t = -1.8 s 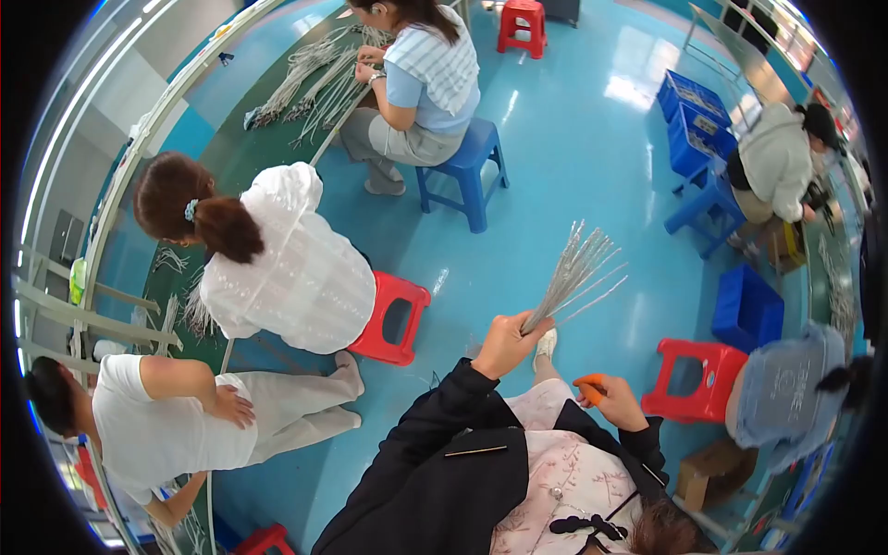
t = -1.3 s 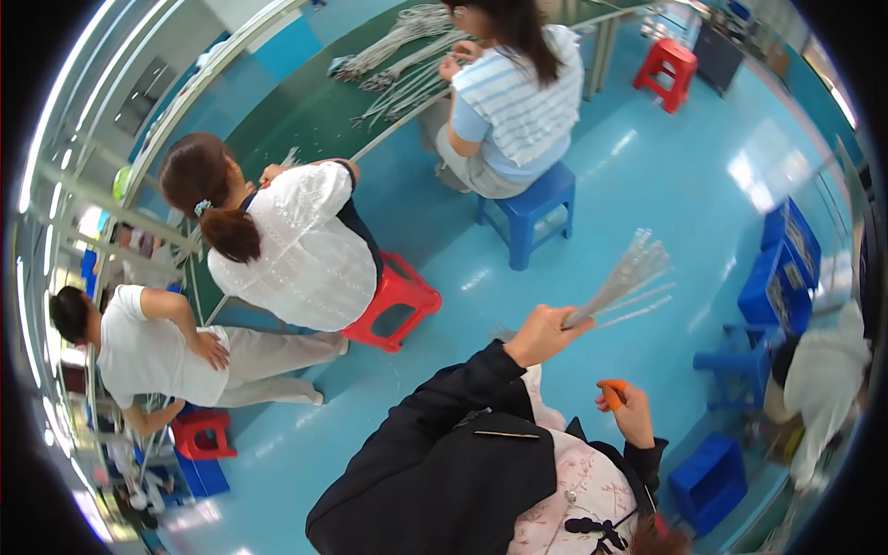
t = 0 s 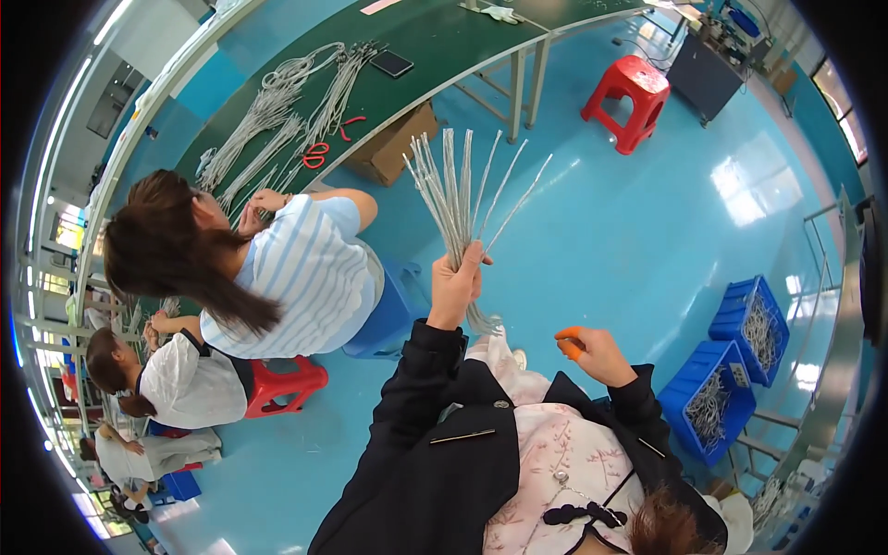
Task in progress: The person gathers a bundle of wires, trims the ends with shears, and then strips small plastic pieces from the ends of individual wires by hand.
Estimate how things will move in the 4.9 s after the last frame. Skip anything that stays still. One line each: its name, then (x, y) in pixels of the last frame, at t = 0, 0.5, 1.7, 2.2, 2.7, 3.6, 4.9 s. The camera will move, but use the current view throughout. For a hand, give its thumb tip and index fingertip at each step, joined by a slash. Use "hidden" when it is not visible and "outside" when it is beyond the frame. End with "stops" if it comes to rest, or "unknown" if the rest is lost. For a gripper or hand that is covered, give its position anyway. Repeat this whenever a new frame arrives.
bundle of grey wires: (461, 253) (471, 137) (430, 76) (404, 75) (392, 81) (436, 30) (415, 33)
left hand: (476, 244)/(485, 265) (472, 118)/(491, 137) (417, 68)/(437, 69) (395, 70)/(414, 69) (381, 78)/(400, 74) (388, 98)/(394, 100) (414, 62)/(428, 65)
right hand: (565, 346)/(562, 338) (538, 189)/(534, 183) (512, 89)/(508, 94) (424, 45)/(408, 43) (398, 51)/(387, 49) (419, 23)/(418, 29) (408, 8)/(403, 13)

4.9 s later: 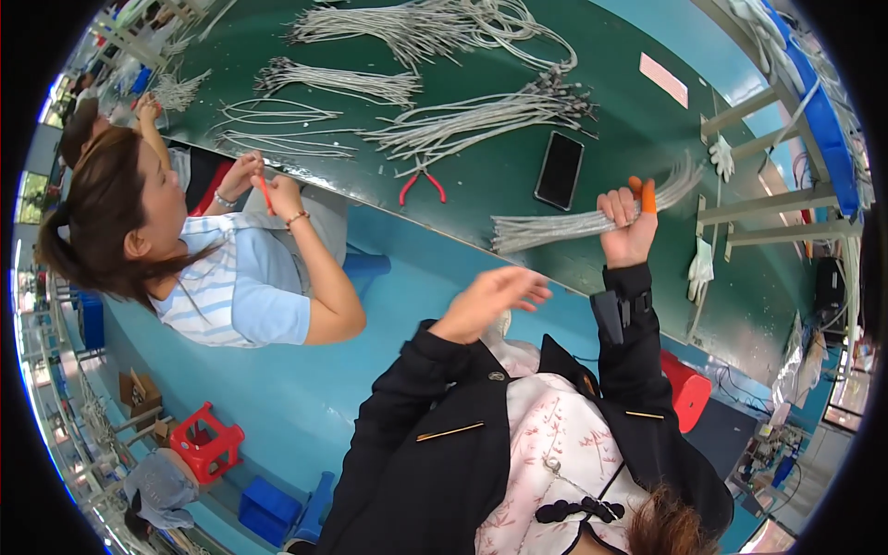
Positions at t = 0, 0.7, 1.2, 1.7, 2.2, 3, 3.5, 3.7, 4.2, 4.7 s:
bundle of grey wires: (605, 219) (549, 260) (556, 260) (534, 249) (521, 245) (635, 220) (640, 230) (649, 236) (643, 256) (687, 294)
left hand: (530, 276)/(543, 283) (505, 217)/(516, 225) (511, 212)/(512, 214) (471, 234)/(472, 235) (460, 239)/(461, 240) (539, 258)/(542, 275) (569, 170)/(575, 169) (566, 158)/(572, 151) (555, 192)/(559, 190) (621, 221)/(625, 218)
right hand: (651, 182)/(637, 184) (585, 258)/(566, 238) (624, 258)/(604, 241) (548, 204)/(536, 200) (523, 199)/(512, 198) (635, 186)/(615, 193) (611, 219)/(602, 230) (614, 233)/(608, 244) (607, 257)/(607, 255) (671, 272)/(657, 299)

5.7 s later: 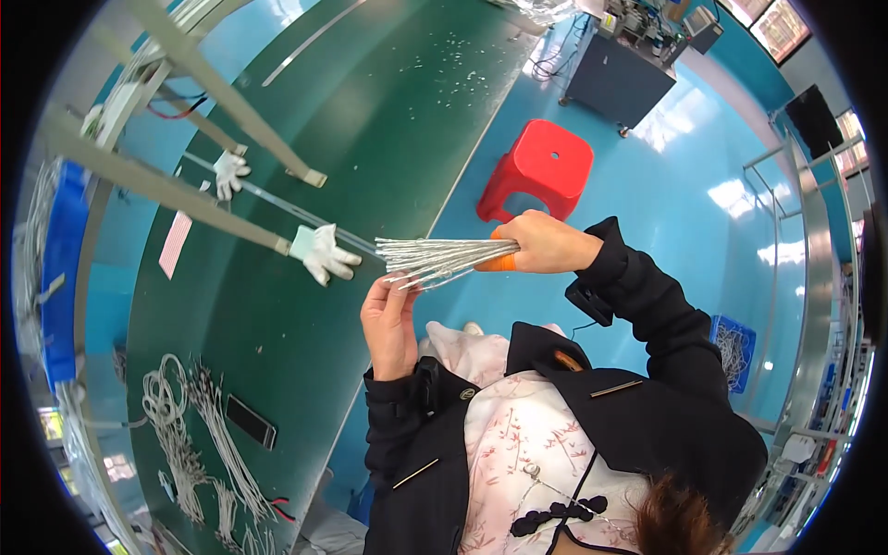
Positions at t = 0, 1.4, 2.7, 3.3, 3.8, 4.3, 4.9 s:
bundle of grey wires: (511, 248) (482, 61) (437, 72) (460, 82) (450, 91) (460, 89) (453, 88)
left hand: (400, 282)/(404, 276) (442, 216)/(444, 212) (434, 180)/(438, 178) (459, 149)/(461, 148) (472, 138)/(473, 136) (473, 132)/(466, 134) (463, 119)/(456, 122)
right hand: (488, 268)/(506, 253) (482, 76)/(480, 59) (436, 80)/(428, 69) (451, 100)/(434, 90) (455, 103)/(435, 92) (469, 99)/(454, 92) (467, 107)/(458, 106)

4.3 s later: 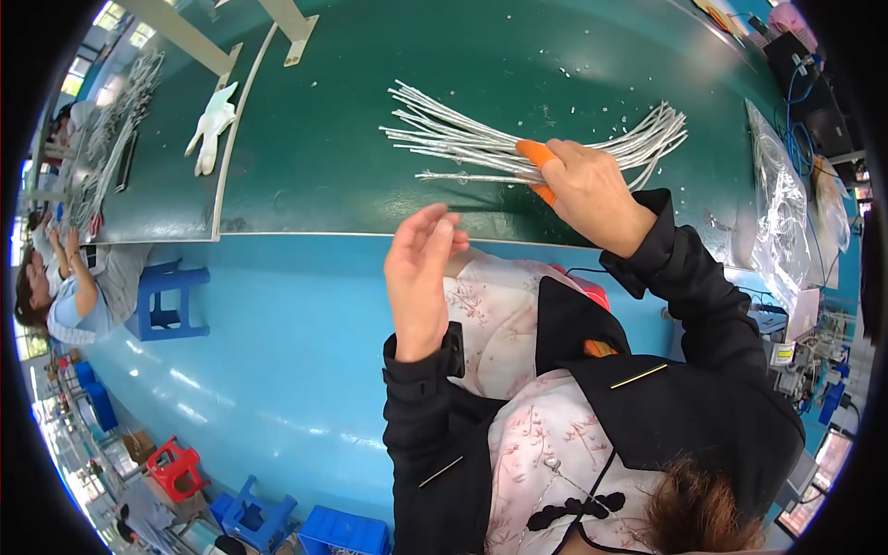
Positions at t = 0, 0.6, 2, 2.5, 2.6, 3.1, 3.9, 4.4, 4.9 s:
bundle of grey wires: (548, 161) (546, 147) (540, 142) (548, 145) (544, 147) (556, 159) (558, 162) (541, 161) (557, 164)
left hand: (442, 224)/(444, 212) (465, 193)/(463, 183) (488, 280)/(494, 272) (485, 288)/(491, 281) (486, 288)/(492, 282) (493, 288)/(498, 285) (519, 287)/(525, 283) (513, 285)/(518, 280) (506, 281)/(510, 277)
right hand: (541, 186)/(532, 151) (522, 189)/(517, 173) (517, 147)/(525, 139) (503, 151)/(511, 131) (505, 160)/(512, 133) (499, 173)/(514, 141) (565, 188)/(569, 165) (560, 183)/(563, 163) (545, 190)/(558, 178)

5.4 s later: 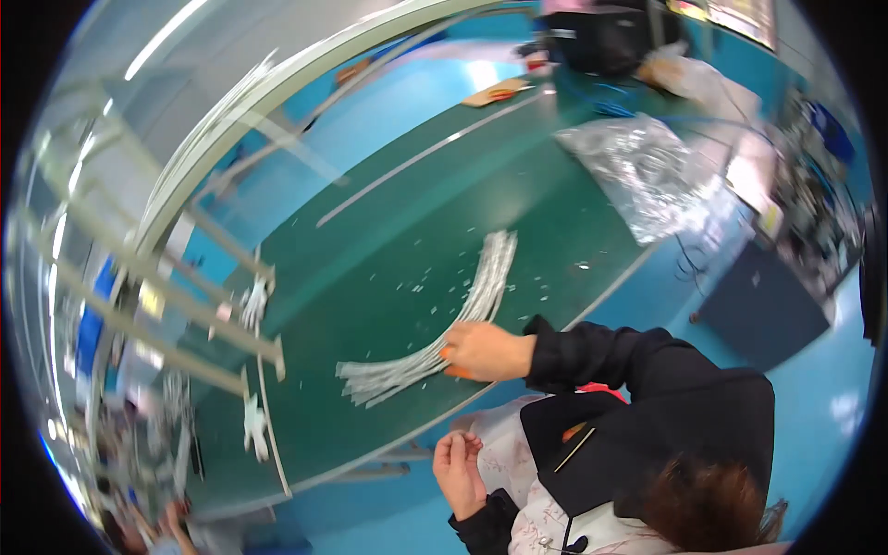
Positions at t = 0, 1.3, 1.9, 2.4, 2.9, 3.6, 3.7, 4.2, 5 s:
single grey wire: hidden hidden hidden (437, 381) (443, 384) (451, 383) stops
right hand: (456, 371)/(461, 355) (456, 355)/(453, 345) (399, 373)/(400, 365) (421, 397)/(417, 387) (428, 401)/(422, 391) (430, 400)/(424, 392) (431, 401)/(424, 392) (427, 401)/(420, 394) (425, 396)/(418, 390)

